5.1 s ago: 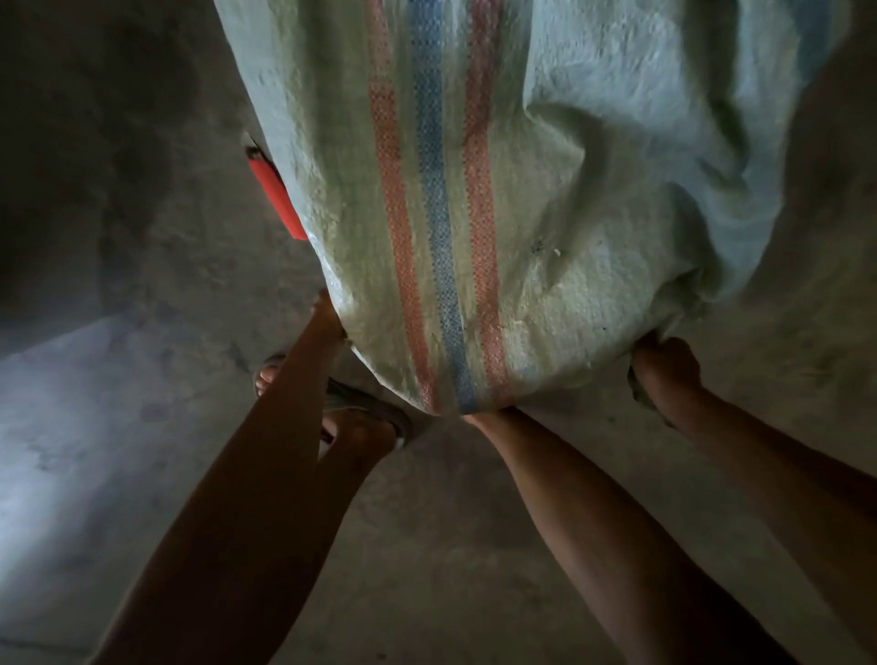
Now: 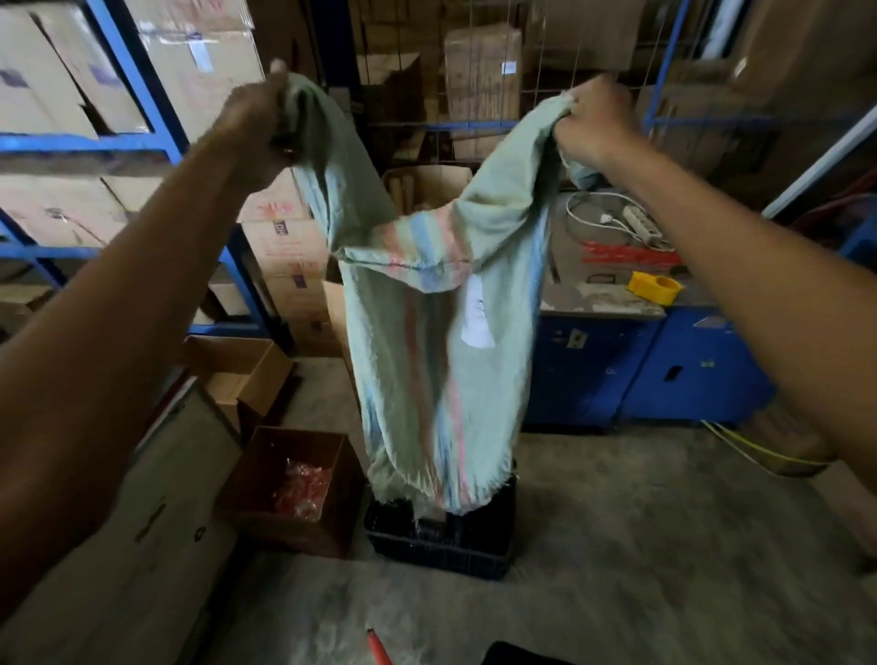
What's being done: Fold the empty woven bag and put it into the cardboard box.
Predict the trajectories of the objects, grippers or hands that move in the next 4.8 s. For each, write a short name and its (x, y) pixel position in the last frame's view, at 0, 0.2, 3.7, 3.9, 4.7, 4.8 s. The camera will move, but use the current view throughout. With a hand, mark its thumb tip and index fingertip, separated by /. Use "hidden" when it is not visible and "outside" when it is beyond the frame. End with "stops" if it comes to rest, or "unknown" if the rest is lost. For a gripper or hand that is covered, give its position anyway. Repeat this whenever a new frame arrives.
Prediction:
green striped woven bag: hidden (437, 324) (424, 241) (396, 246) (345, 298) (354, 313)

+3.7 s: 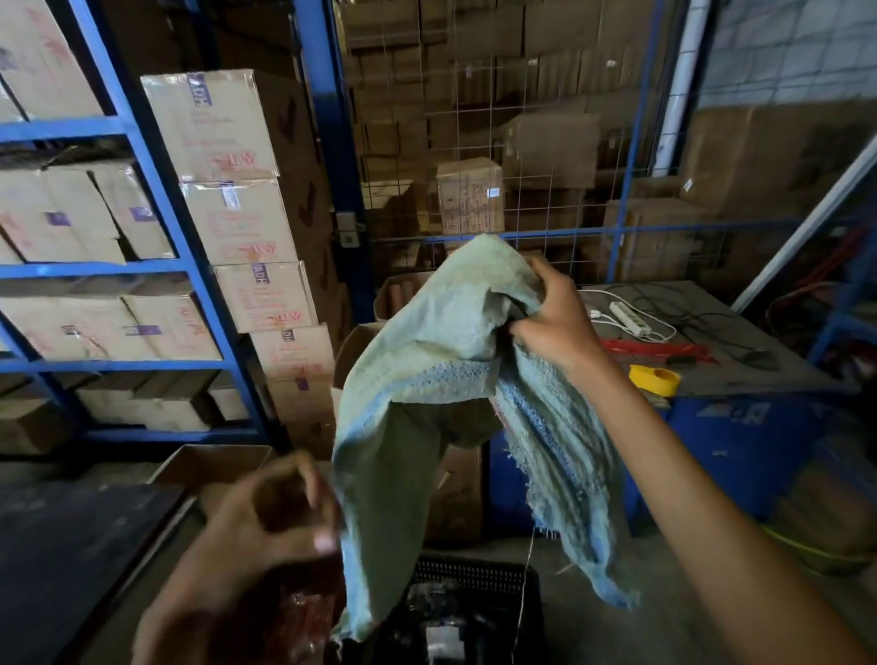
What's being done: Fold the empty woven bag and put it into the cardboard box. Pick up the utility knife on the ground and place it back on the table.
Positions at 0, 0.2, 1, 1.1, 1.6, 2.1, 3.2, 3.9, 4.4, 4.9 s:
green striped woven bag: (452, 370) (433, 384) (379, 428) (385, 440) (324, 491) (197, 504) (269, 594) (259, 618) hidden hidden
left hand: (345, 548)/(332, 505) (416, 502)/(417, 402) (352, 338)/(378, 340) (333, 358)/(332, 370) (272, 499)/(252, 448) (141, 540)/(140, 545) (278, 600)/(257, 609) outside outside outside
right hand: (500, 326)/(494, 271) (455, 305)/(448, 250) (407, 477)/(410, 410) (420, 464)/(425, 407) (292, 428)/(295, 359) (269, 455)/(278, 444) (278, 596)/(281, 573) (282, 642)/(275, 627) outside outside

